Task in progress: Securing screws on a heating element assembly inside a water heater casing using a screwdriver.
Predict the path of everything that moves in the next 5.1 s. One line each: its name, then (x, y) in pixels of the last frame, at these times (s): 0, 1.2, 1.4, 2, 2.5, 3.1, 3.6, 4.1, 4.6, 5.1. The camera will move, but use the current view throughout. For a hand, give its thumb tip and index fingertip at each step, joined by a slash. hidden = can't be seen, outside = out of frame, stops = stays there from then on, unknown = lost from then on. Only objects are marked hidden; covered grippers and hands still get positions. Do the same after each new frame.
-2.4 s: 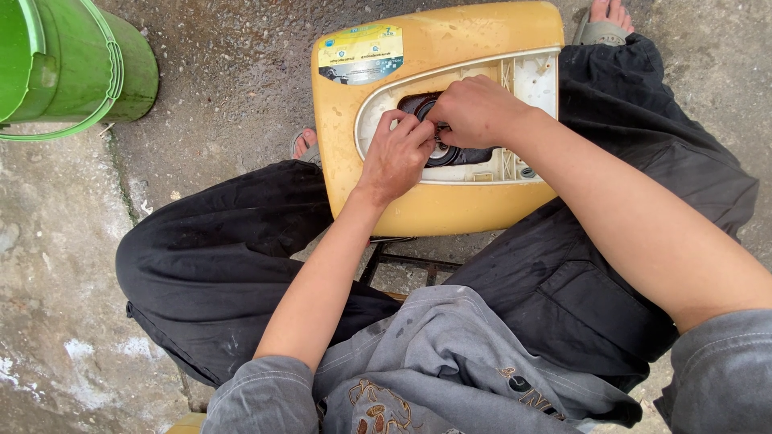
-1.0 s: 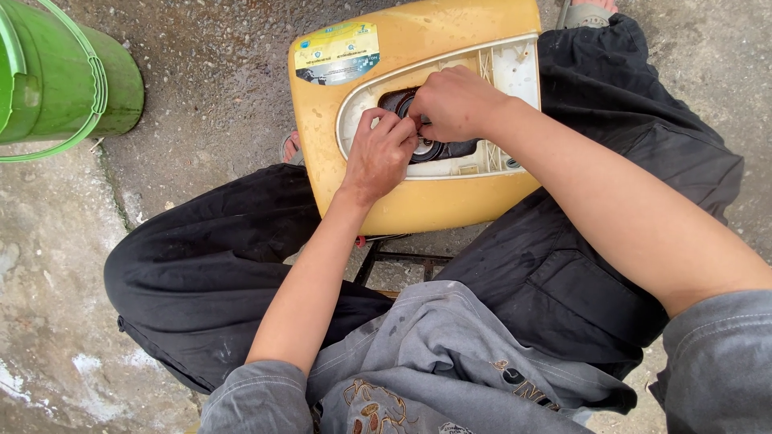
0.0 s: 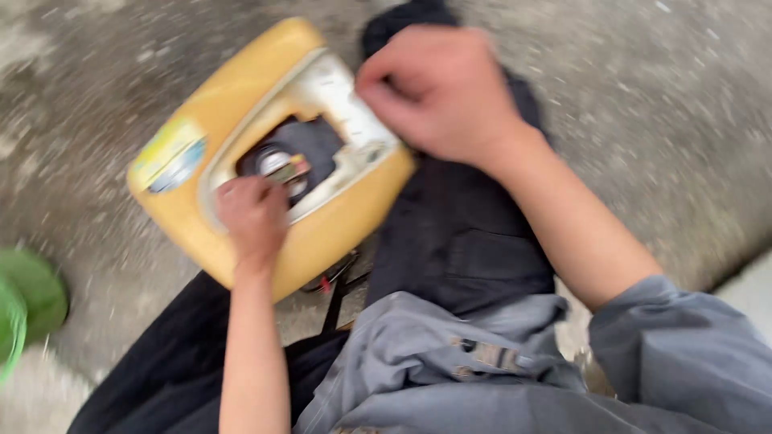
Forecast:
silver combination wrench: hidden (491, 203) (491, 203) (498, 202) (573, 195) (393, 103) (277, 152) (275, 148) (283, 157) (294, 159)
screwdriver with white and dark handle: hidden (522, 158) (540, 160) (540, 160) hidden hidden hidden hidden hidden hidden
left hand: (281, 189)/(281, 194) (256, 191)/(257, 186) (257, 189)/(258, 185) (261, 185)/(262, 182) (294, 184)/(292, 186) (294, 182)/(292, 189) (289, 182)/(288, 186) stops
right hand: (371, 90)/(368, 88) (502, 166)/(507, 163) (527, 181)/(525, 181) (491, 207)/(497, 210) (565, 204)/(562, 195) (396, 118)/(387, 98) (288, 158)/(278, 155) (287, 157)/(278, 156) (286, 163)/(282, 162) (301, 166)/(288, 163)

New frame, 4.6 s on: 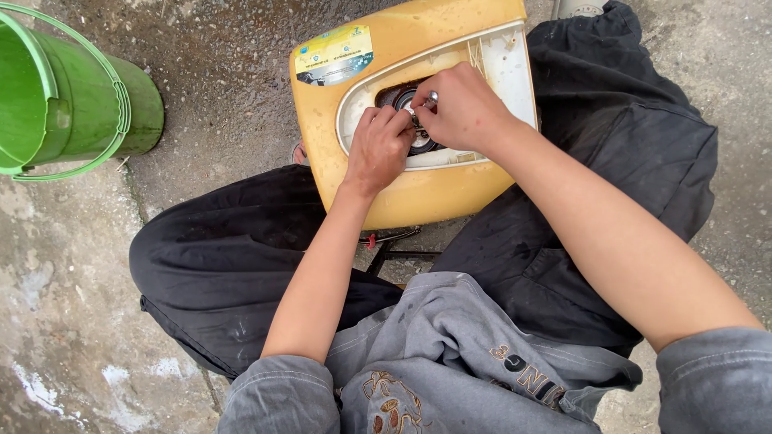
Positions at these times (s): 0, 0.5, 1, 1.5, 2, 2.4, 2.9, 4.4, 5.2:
right hand: (425, 109)/(421, 106) (438, 118)/(426, 110) (428, 112)/(420, 109) (426, 114)/(422, 112) (428, 114)/(419, 110) (429, 107)/(419, 102) (428, 110)/(417, 105) (420, 110)/(420, 114) (420, 113)/(411, 109)

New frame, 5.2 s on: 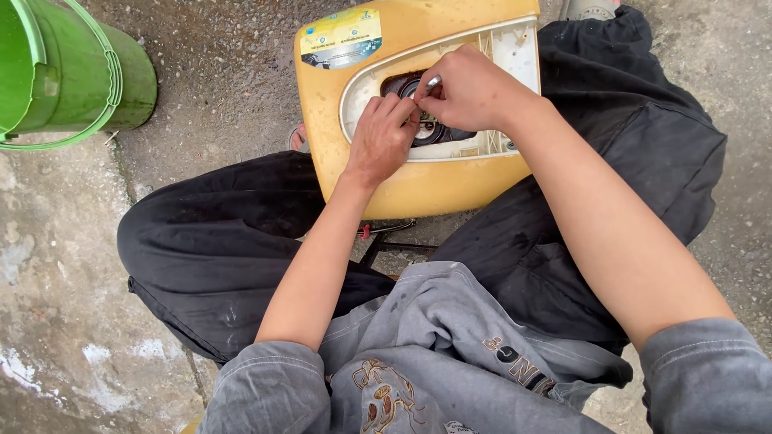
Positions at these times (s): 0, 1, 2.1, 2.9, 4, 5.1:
silver combination wrench: (431, 86) (432, 79) (442, 115) (429, 95) (434, 121) (428, 86)
left hand: (415, 114)/(415, 115) (415, 118)/(416, 120) (417, 115)/(410, 129) (414, 117)/(413, 119) (418, 116)/(407, 133) (413, 122)/(409, 130)
right hand: (431, 103)/(422, 99) (434, 104)/(428, 101) (428, 111)/(425, 115) (434, 110)/(422, 106) (427, 117)/(420, 114) (427, 99)/(424, 101)

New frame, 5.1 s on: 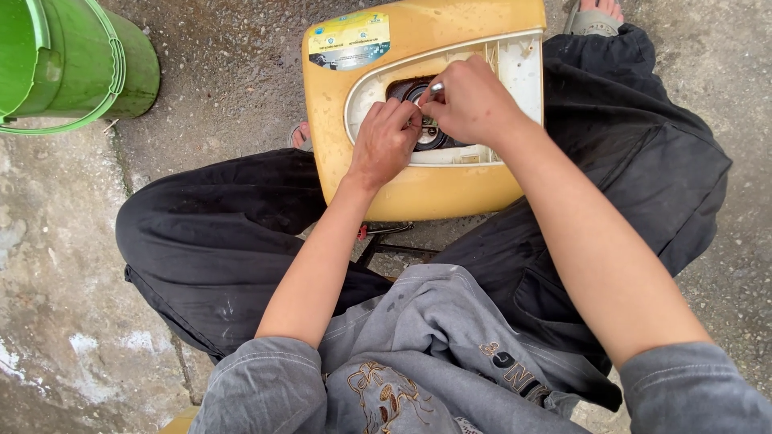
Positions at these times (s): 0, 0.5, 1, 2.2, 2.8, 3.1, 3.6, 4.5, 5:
silver combination wrench: (435, 90) (490, 79) hidden hidden hidden (508, 51) (484, 58) (464, 63) (419, 101)
right hand: (434, 103)/(431, 105) (466, 89)/(450, 89) (452, 130)/(438, 109) (451, 130)/(439, 111) (453, 115)/(452, 102) (487, 31)/(469, 41) outside/(487, 42) (485, 1)/(465, 53) (425, 61)/(440, 85)

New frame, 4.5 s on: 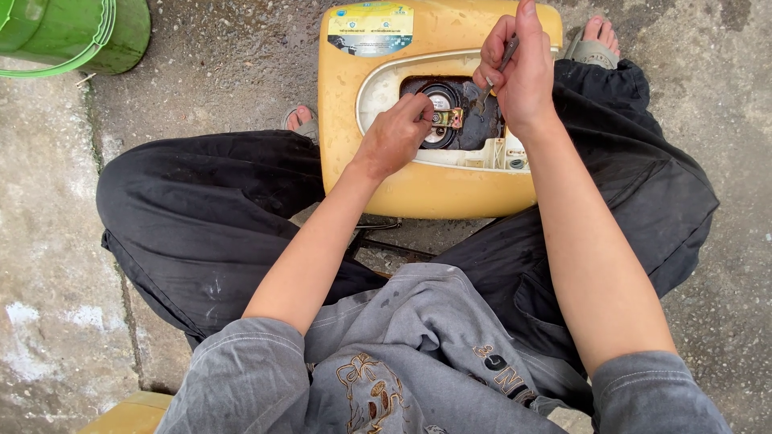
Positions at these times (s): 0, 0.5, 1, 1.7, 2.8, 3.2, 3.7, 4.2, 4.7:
silver combination wrench: (499, 66) (445, 97) (442, 101) hidden hidden hidden hidden hidden hidden
left hand: (428, 124)/(428, 118) (428, 121)/(427, 116) (425, 125)/(422, 126) (430, 99)/(446, 71) (443, 70)/(430, 80) (452, 74)/(444, 80) (464, 85)/(453, 85) (465, 77)/(453, 81) (465, 75)/(452, 79)
right hand: (534, 8)/(500, 57) (459, 58)/(468, 85) (447, 76)/(464, 97) (454, 87)/(436, 99) (456, 135)/(460, 90) (463, 132)/(463, 126) (460, 128)/(458, 123) stops

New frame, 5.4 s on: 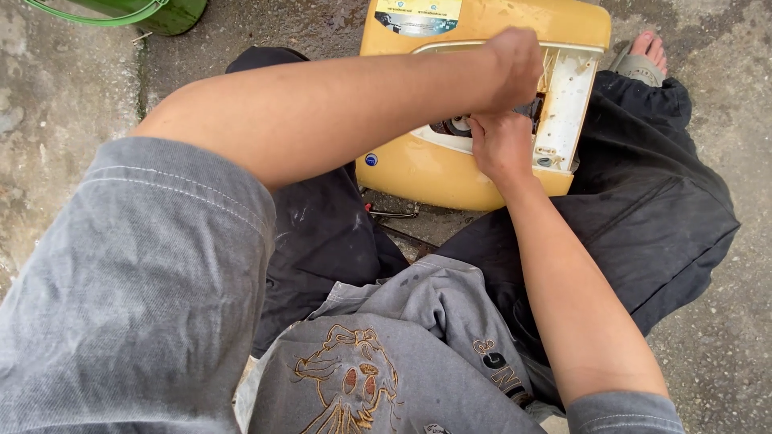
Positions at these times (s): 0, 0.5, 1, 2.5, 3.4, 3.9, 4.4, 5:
left hand: (502, 86)/(494, 82) (492, 81)/(484, 80) (479, 97)/(460, 99) (443, 80)/(442, 90) (483, 97)/(462, 85) (464, 80)/(453, 80) (462, 88)/(454, 92) (463, 99)/(439, 102)

